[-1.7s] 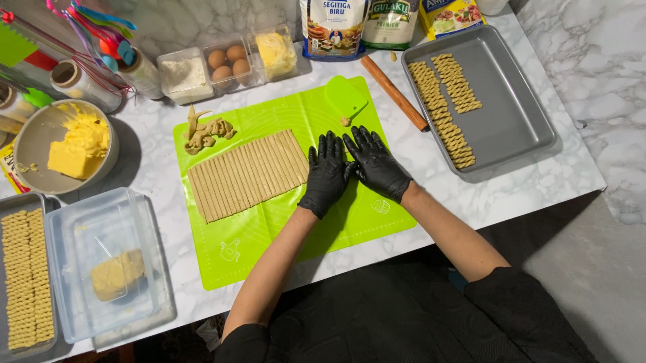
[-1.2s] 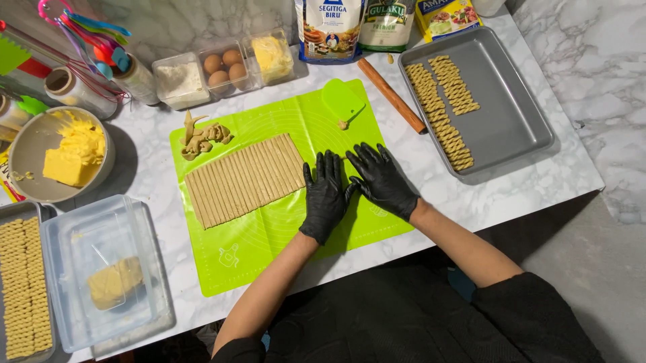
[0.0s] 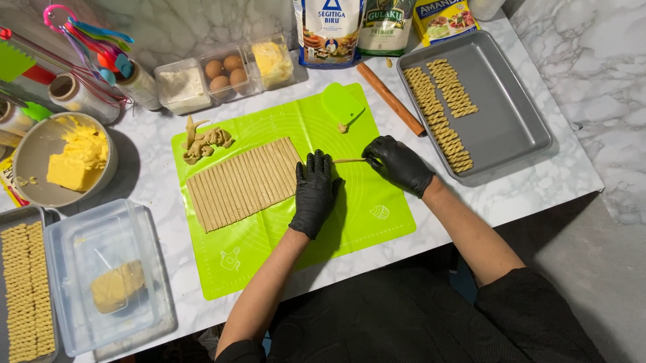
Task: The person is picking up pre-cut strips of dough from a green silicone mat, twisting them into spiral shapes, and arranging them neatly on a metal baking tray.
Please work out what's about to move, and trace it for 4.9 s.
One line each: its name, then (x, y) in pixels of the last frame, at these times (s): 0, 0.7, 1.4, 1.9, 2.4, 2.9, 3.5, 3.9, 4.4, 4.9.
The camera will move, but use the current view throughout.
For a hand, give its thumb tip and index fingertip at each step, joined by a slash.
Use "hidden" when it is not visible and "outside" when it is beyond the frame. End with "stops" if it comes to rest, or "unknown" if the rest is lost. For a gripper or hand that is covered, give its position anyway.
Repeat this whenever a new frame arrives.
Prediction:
left hand: (341, 180)/(328, 155) (354, 187)/(343, 160) (341, 171)/(328, 145) (336, 169)/(326, 145) (339, 177)/(329, 150) (340, 180)/(334, 155) (341, 191)/(334, 166) (334, 183)/(323, 158) (310, 166)/(317, 155) (309, 171)/(316, 151)
right hand: (367, 161)/(367, 154) (355, 183)/(347, 158) (343, 170)/(343, 141) (338, 167)/(337, 140) (341, 172)/(340, 142) (343, 175)/(340, 147) (341, 189)/(336, 160) (352, 166)/(354, 139) (369, 150)/(360, 143) (372, 168)/(367, 163)

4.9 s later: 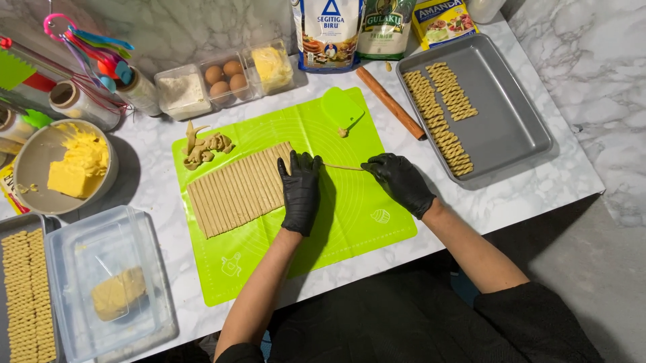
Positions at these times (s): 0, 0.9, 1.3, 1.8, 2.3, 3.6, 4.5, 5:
dough strip: (343, 167) (345, 159) (344, 159) (343, 161) (331, 156) stops
left hand: (309, 176)/(317, 156) (309, 160)/(314, 156) (314, 174)/(317, 166) (309, 163)/(305, 163) (324, 152)/(327, 145) (323, 167)/(322, 150) (319, 159)/(319, 147) (325, 167)/(324, 153)
right hand: (372, 172)/(368, 167) (374, 162)/(374, 157) (375, 162)/(368, 153) (376, 162)/(376, 157) (337, 152)/(331, 144) (340, 150)/(334, 154) (334, 157)/(329, 149) (337, 152)/(332, 143)

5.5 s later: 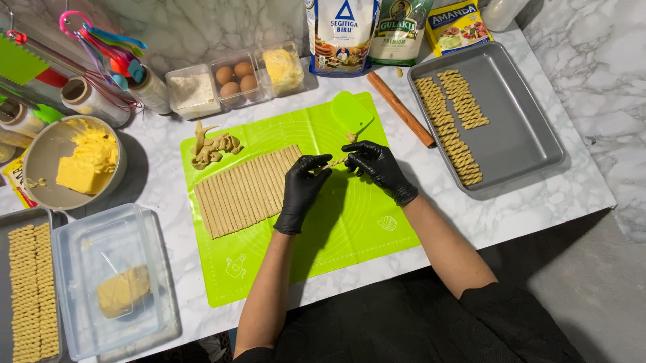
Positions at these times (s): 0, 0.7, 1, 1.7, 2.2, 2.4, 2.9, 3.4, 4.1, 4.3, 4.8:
dough strip: (337, 162) (346, 166) (345, 163) (347, 163) (347, 163) (347, 162) (347, 162) (357, 163) (478, 130) stops
green plastic dough scraper: (352, 112) (352, 112) (352, 112) (349, 109) (349, 160) (335, 151) (346, 121) stops
left hand: (333, 170)/(329, 155) (338, 172)/(338, 170) (334, 172)/(333, 172) (332, 171)/(328, 172) (332, 171)/(329, 173) (332, 171)/(329, 172) (292, 151)/(293, 145) (281, 146)/(277, 132) (308, 169)/(303, 147) stops
right hand: (348, 156)/(343, 147) (352, 159)/(356, 154) (355, 162)/(354, 154) (341, 113)/(350, 100) (342, 159)/(345, 142) (333, 150)/(337, 137) (359, 132)/(363, 113) (359, 162)/(358, 156) (481, 132)/(483, 122) (482, 130)/(483, 121) (486, 129)/(487, 118)

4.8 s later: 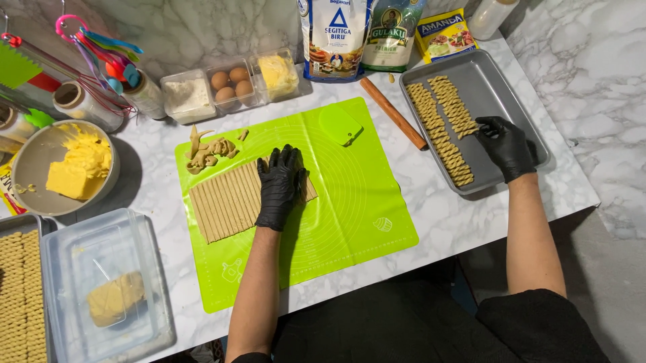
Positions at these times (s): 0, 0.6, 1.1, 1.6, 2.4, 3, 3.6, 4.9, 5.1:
dough strip: (308, 184) (305, 173) (293, 157) (350, 172) (350, 171) (351, 170) (354, 182) (346, 177) (345, 165)
left hand: (304, 173)/(298, 150) (291, 165)/(289, 146) (305, 151)/(300, 151) (323, 170)/(323, 167) (355, 190)/(341, 166) (325, 176)/(324, 174) (356, 206)/(344, 178) (351, 203)/(338, 176) (341, 181)/(332, 156)
right hand: (476, 131)/(476, 120) (453, 134)/(460, 132) (353, 184)/(349, 175) (352, 176)/(349, 163) (353, 184)/(349, 162) (369, 166)/(371, 163) (357, 198)/(353, 170) (349, 202)/(347, 173) (349, 178)/(346, 151)

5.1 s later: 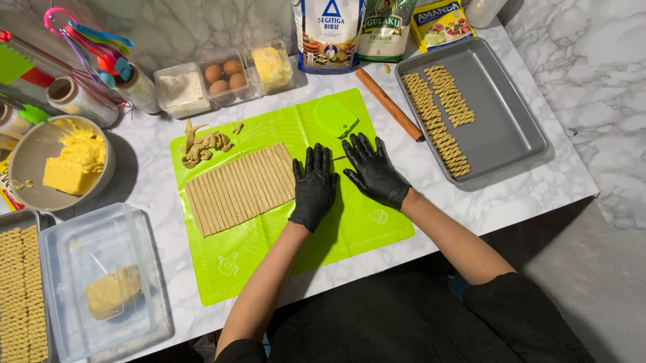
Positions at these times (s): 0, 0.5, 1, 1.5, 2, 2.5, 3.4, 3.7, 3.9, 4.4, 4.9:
left hand: (337, 174)/(328, 149) (337, 174)/(329, 148) (333, 175)/(327, 150) (332, 180)/(327, 153) (332, 180)/(326, 152) (334, 191)/(321, 164) (310, 173)/(319, 159) (310, 173)/(314, 160) (305, 162)/(311, 157) (312, 171)/(311, 159) (311, 180)/(316, 174)
right hand: (345, 171)/(342, 144) (340, 171)/(335, 144) (338, 172)/(334, 146) (333, 179)/(328, 155) (334, 174)/(327, 152) (354, 178)/(354, 150) (366, 153)/(359, 143) (373, 169)/(369, 166) (374, 163)/(374, 160) (375, 169)/(370, 163) (373, 157)/(365, 148)

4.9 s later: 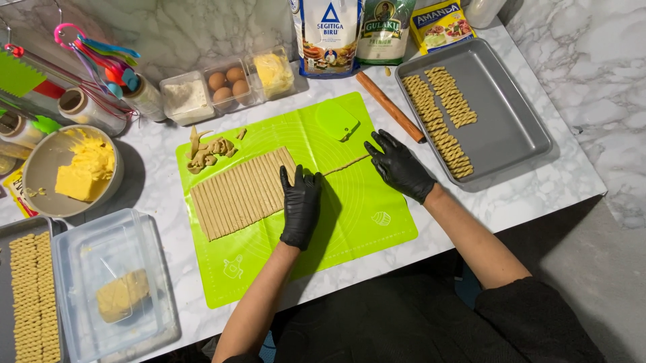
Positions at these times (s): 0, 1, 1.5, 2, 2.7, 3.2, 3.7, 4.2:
dough strip: (345, 165) (332, 161) (325, 163) (324, 163) (328, 162) stops
left hand: (314, 183)/(318, 177) (325, 156)/(329, 150) (328, 165)/(324, 155) (320, 169)/(317, 159) (318, 165)/(322, 156) (314, 160)/(314, 151) (321, 162)/(322, 153) (318, 169)/(318, 159)
right hand: (374, 160)/(366, 150) (343, 156)/(336, 148) (330, 159)/(328, 147) (333, 160)/(326, 145) (335, 158)/(331, 152) (331, 164)/(326, 149) (339, 155)/(334, 149) (339, 156)/(335, 147)

